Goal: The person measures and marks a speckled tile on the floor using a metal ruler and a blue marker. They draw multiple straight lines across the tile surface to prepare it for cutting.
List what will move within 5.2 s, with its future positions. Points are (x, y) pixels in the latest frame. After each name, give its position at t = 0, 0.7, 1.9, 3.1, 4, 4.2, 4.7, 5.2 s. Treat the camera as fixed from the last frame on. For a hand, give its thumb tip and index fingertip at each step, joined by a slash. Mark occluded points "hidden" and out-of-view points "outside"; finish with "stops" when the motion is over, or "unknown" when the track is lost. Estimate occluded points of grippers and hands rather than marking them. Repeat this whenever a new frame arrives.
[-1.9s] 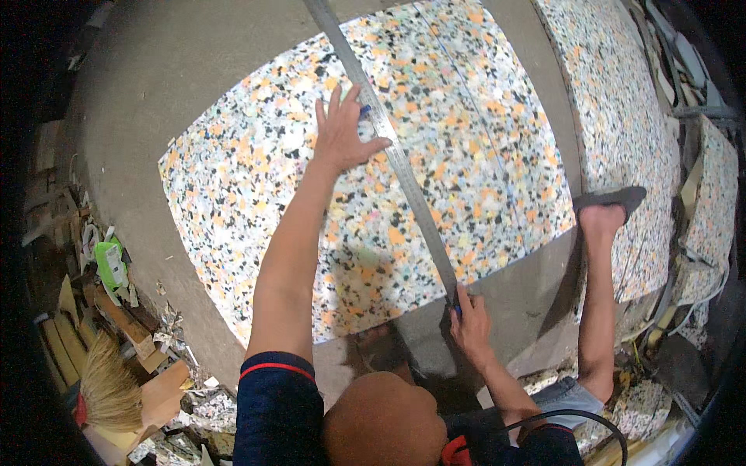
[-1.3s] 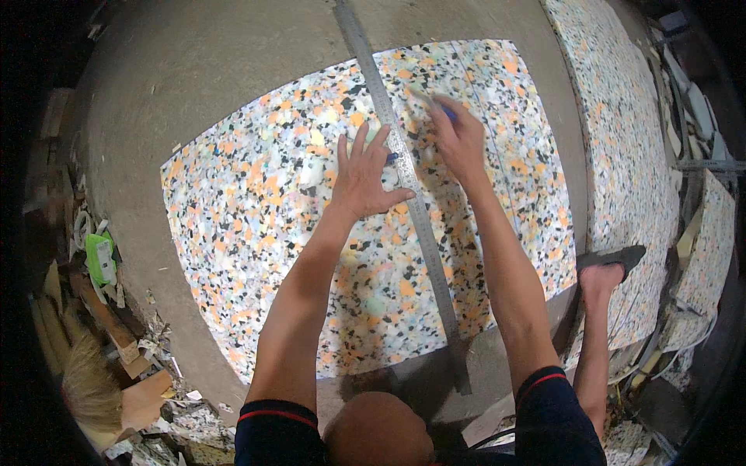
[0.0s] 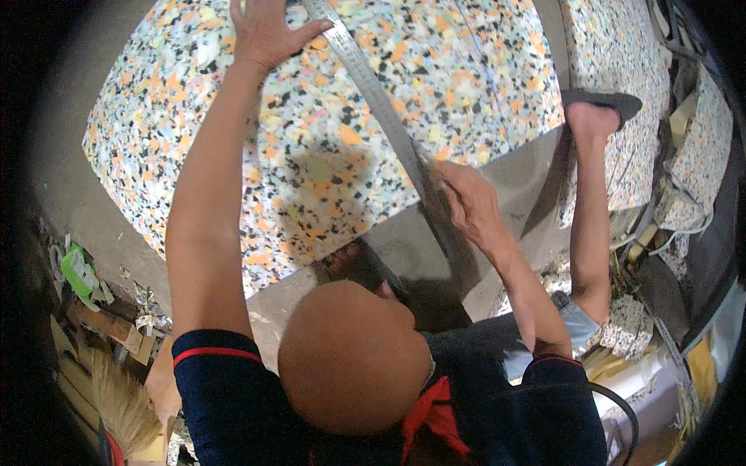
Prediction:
long metal ruler: (344, 47) (345, 52) (335, 32) (332, 36) (371, 84) (306, 100) (144, 173) (153, 115)
blue pen: (436, 175) (440, 144) (368, 12) outside (467, 220) (440, 235) (363, 127) (268, 14)
blue pen cap: hidden hidden (299, 4) (302, 5) (353, 55) (314, 70) (112, 204) (111, 161)
left hand: (319, 28)/outside (319, 29)/outside (332, 32)/(294, 0) (330, 34)/(293, 3) (359, 77)/(351, 39) (320, 102)/(291, 76) (126, 185)/(116, 204) (127, 148)/(119, 156)
right hand: (446, 182)/(436, 163) (436, 149)/(438, 149) (363, 19)/(382, 28) outside (462, 231)/(470, 215) (437, 242)/(445, 221) (312, 51)/(292, 23) (268, 19)/outside

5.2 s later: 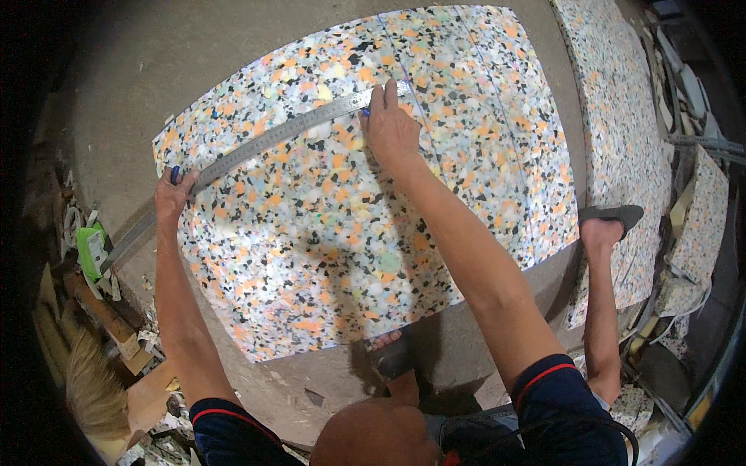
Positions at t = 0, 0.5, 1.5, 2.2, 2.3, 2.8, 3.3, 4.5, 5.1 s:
blue pen: (367, 111) (378, 104) (331, 70) (344, 78) (344, 78) (346, 77) (347, 78) (265, 112) (259, 115)
blue pen cap: (176, 175) (184, 172) (229, 175) (227, 177) (228, 178) (229, 176) (228, 177) (239, 170) (239, 167)
left hand: (197, 172)/(185, 175) (202, 171)/(184, 182) (240, 170)/(214, 163) (239, 173)/(213, 163) (238, 174)/(213, 164) (239, 172)/(213, 164) (240, 172)/(214, 164) (248, 171)/(226, 167) (246, 169)/(225, 164)
right hand: (367, 115)/(382, 86) (367, 112)/(385, 85) (320, 76)/(322, 79) (328, 89)/(331, 89) (328, 89)/(330, 89) (329, 87)/(330, 88) (331, 88)/(332, 89) (254, 126)/(254, 125) (248, 129)/(248, 128)

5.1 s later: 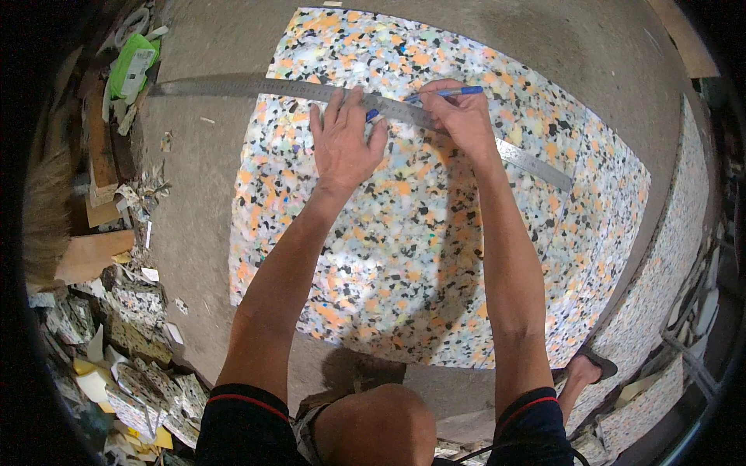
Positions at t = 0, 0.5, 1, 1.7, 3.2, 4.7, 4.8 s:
long metal ruler: (373, 103) (371, 103) (373, 103) (383, 107) (349, 308) (323, 289) (323, 289)
blue pen: (444, 93) (443, 91) (445, 89) (474, 166) (442, 330) (457, 314) (457, 314)
blue pen cap: (372, 114) (372, 114) (371, 114) (367, 107) (281, 265) (289, 262) (289, 261)
left hand: (378, 124)/(358, 99) (380, 122)/(359, 101) (379, 123)/(358, 93) (376, 116)/(360, 99) (302, 283)/(276, 271) (311, 286)/(283, 271) (311, 287)/(284, 269)
right hand: (423, 95)/(420, 92) (425, 94)/(422, 91) (424, 91)/(422, 89) (471, 156)/(490, 134) (426, 329)/(442, 320) (441, 317)/(436, 311) (440, 317)/(436, 311)

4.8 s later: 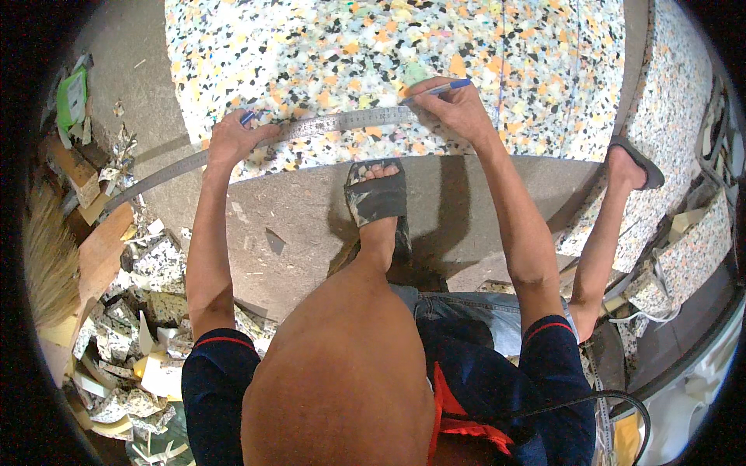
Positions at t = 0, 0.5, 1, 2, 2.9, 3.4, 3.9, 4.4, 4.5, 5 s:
long metal ruler: (291, 129) (292, 129) (291, 131) (271, 131) stops
blue pen: (436, 91) (436, 89) (437, 88) (464, 87) (341, 95) (340, 94) (335, 97) (337, 97) (335, 97) (347, 88)
left hand: (275, 130)/(248, 130) (277, 132)/(252, 122) (277, 129)/(250, 123) (259, 133)/(233, 114) (269, 132)/(239, 108) (268, 131)/(238, 107) (270, 132)/(239, 108) stops
right hand: (417, 98)/(411, 96) (417, 93)/(411, 92) (418, 92)/(413, 93) (446, 84)/(440, 85) (324, 104)/(324, 102) (322, 105)/(322, 103) (320, 106)/(320, 102) (320, 106)/(320, 105) (319, 104)/(318, 103) (328, 96)/(329, 84)

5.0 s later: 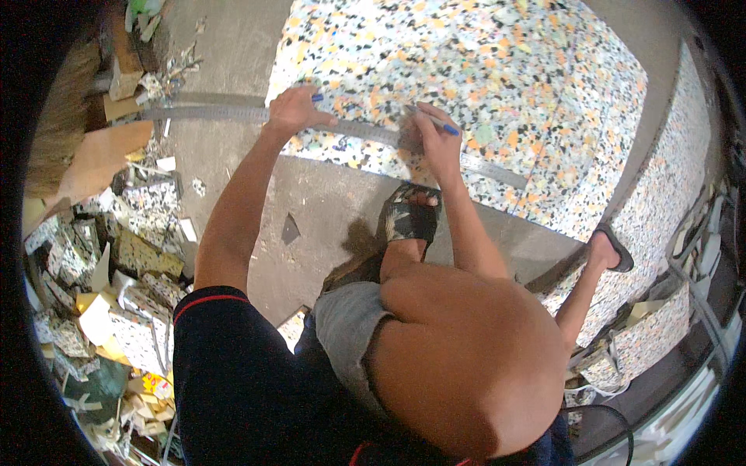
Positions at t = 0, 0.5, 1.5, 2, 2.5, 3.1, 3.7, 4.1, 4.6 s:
long metal ruler: (340, 126) (346, 114) (652, 102) (519, 62) (493, 61) (506, 62) (503, 71) (506, 72) (505, 66)
blue pen: (435, 120) (487, 205) (639, 232) (504, 199) (485, 217) (479, 221) stops
blue pen cap: (317, 98) (359, 93) (517, 189) (477, 115) hidden hidden hidden hidden hidden
speckled foam tile: (466, 82) (466, 82) (521, 85) (486, 78) stops
left hand: (335, 124)/(312, 92) (373, 122)/(347, 99) (537, 185)/(544, 167) (482, 119)/(478, 106) (492, 5)/outside (503, 35)/outside (492, 43)/outside (495, 46)/outside (494, 52)/(507, 2)
right hand: (419, 119)/(420, 110) (473, 204)/(488, 188) (629, 210)/(646, 212) (499, 183)/(518, 181) (472, 211)/(488, 205) (468, 212)/(484, 206) stops

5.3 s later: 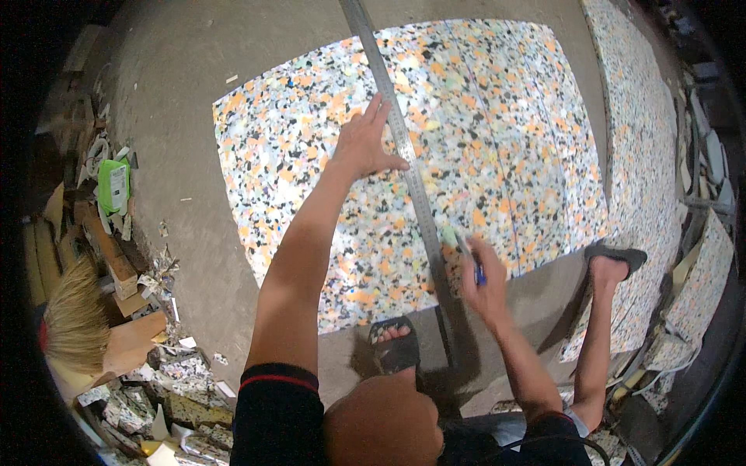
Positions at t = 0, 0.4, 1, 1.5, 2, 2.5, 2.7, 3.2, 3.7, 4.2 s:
long metal ruler: (406, 151) (410, 153) (409, 160) (412, 168) (412, 170) (411, 172) (413, 168) (412, 170) (411, 157) (416, 160)
blue pen: (472, 261) (397, 47) (398, 64) (455, 266) (470, 322) (449, 189) (469, 306) (462, 233) (401, 34) (399, 38)
right hand: (463, 257)/(466, 241) (394, 51)/(394, 40) (398, 68)/(393, 55) (457, 273)/(455, 254) (469, 325)/(467, 312) (445, 199)/(445, 197) (465, 305)/(462, 292) (455, 240)/(456, 244) (394, 36)/(393, 35) (394, 41)/(394, 32)

